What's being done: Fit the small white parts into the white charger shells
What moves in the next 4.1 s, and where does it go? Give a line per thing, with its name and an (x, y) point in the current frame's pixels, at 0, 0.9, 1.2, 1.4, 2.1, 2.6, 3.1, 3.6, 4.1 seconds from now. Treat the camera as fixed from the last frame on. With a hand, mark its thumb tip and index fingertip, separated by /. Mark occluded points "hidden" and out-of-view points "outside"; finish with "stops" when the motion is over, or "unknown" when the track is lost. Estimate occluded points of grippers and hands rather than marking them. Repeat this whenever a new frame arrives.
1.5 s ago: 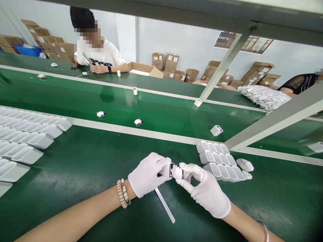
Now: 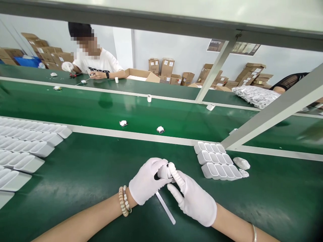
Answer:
white charger shell: (164, 173) (179, 182) (243, 142) (214, 127) (228, 132) stops
small white circuit part: (170, 171) (171, 178) (194, 138) hidden hidden hidden hidden hidden hidden
white charger shell: (208, 171) (208, 171) (208, 171) (208, 171) (179, 177) (171, 166) (172, 167) stops
small white circuit part: (160, 129) (160, 129) (160, 129) (160, 129) (183, 133) (183, 136) (185, 166) (184, 167) (183, 169)
left hand: (168, 179)/(169, 165) (173, 188)/(174, 170) (172, 184)/(175, 166) (201, 194)/(203, 174) (180, 185)/(181, 181) (172, 173)/(173, 163) (174, 174)/(177, 162) (173, 172)/(176, 161) (173, 174)/(178, 164)
right hand: (171, 186)/(170, 163) (166, 191)/(166, 168) (185, 141)/(185, 136) (192, 125)/(194, 124) (179, 136)/(179, 133) (179, 135)/(179, 134) (185, 174)/(179, 159) (181, 177)/(180, 162) (181, 179)/(178, 167)

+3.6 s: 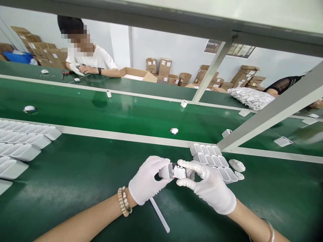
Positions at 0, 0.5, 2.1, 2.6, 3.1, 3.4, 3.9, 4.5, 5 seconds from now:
white charger shell: (166, 171) (166, 173) (171, 182) (173, 188) (183, 142) (186, 130) (226, 139) stops
small white circuit part: (179, 172) (178, 174) hidden (171, 179) hidden hidden hidden hidden hidden
small white circuit part: (174, 131) (174, 131) hidden hidden (169, 172) (169, 172) (170, 174) (171, 176) (177, 166)
white charger shell: hidden hidden hidden hidden hidden hidden hidden (177, 157) (166, 167)
left hand: (168, 176)/(171, 164) (168, 178)/(173, 167) (172, 183)/(175, 187) (170, 177)/(168, 154) (163, 169)/(161, 149) (160, 167)/(162, 152) (177, 158)/(182, 150) (174, 156)/(171, 159) (166, 171)/(171, 158)

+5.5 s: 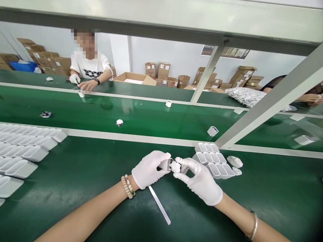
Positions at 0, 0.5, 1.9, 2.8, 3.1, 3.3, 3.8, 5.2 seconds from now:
white charger shell: (166, 164) (167, 168) (189, 128) (277, 141) stops
white charger shell: hidden hidden (199, 160) (170, 169) (169, 169) (170, 170) (170, 170) (167, 171)
small white circuit part: (120, 122) (120, 122) (120, 122) (158, 142) (172, 166) (178, 168) (177, 170) (172, 173)
left hand: (168, 172)/(170, 159) (169, 175)/(171, 169) (203, 171)/(199, 166) (178, 181)/(175, 164) (176, 179)/(175, 165) (176, 180)/(175, 166) (176, 178)/(175, 170) (172, 178)/(173, 170)
right hand: (175, 174)/(174, 162) (174, 175)/(171, 165) (184, 126)/(187, 123) (169, 146)/(170, 139) (184, 174)/(182, 163) (184, 175)/(181, 165) (184, 180)/(179, 171) (170, 182)/(171, 176)

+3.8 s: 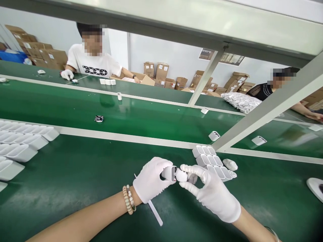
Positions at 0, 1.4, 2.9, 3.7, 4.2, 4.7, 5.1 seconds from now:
white charger shell: (170, 173) (167, 175) (182, 131) (185, 131) stops
small white circuit part: (181, 176) (175, 179) (186, 130) hidden hidden hidden hidden
white charger shell: hidden hidden (180, 184) (174, 175) (171, 173) stops
small white circuit part: (99, 119) (99, 119) (99, 119) (149, 125) (177, 174) (180, 176) (177, 176)
left hand: (174, 181)/(174, 173) (170, 180)/(171, 172) (184, 194)/(177, 200) (180, 189)/(176, 172) (175, 181)/(175, 164) stops
right hand: (182, 183)/(177, 174) (168, 185)/(169, 179) (174, 129)/(176, 127) (152, 128)/(153, 124) (183, 172)/(181, 157) (182, 181)/(178, 168) (183, 180)/(179, 168)

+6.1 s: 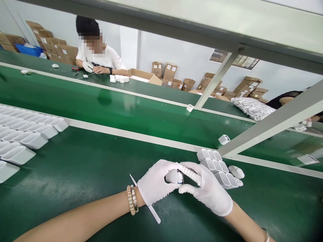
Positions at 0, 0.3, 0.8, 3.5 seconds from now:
white charger shell: (173, 177) (172, 173) (174, 172) (247, 153)
bunch of white charger shells: (216, 166) (216, 166) (216, 166) (178, 223)
left hand: (181, 187)/(184, 174) (175, 183)/(177, 165) (174, 181)/(177, 161) (128, 219)/(136, 221)
right hand: (178, 190)/(177, 166) (176, 189)/(176, 178) (178, 172)/(180, 166) (168, 199)/(155, 195)

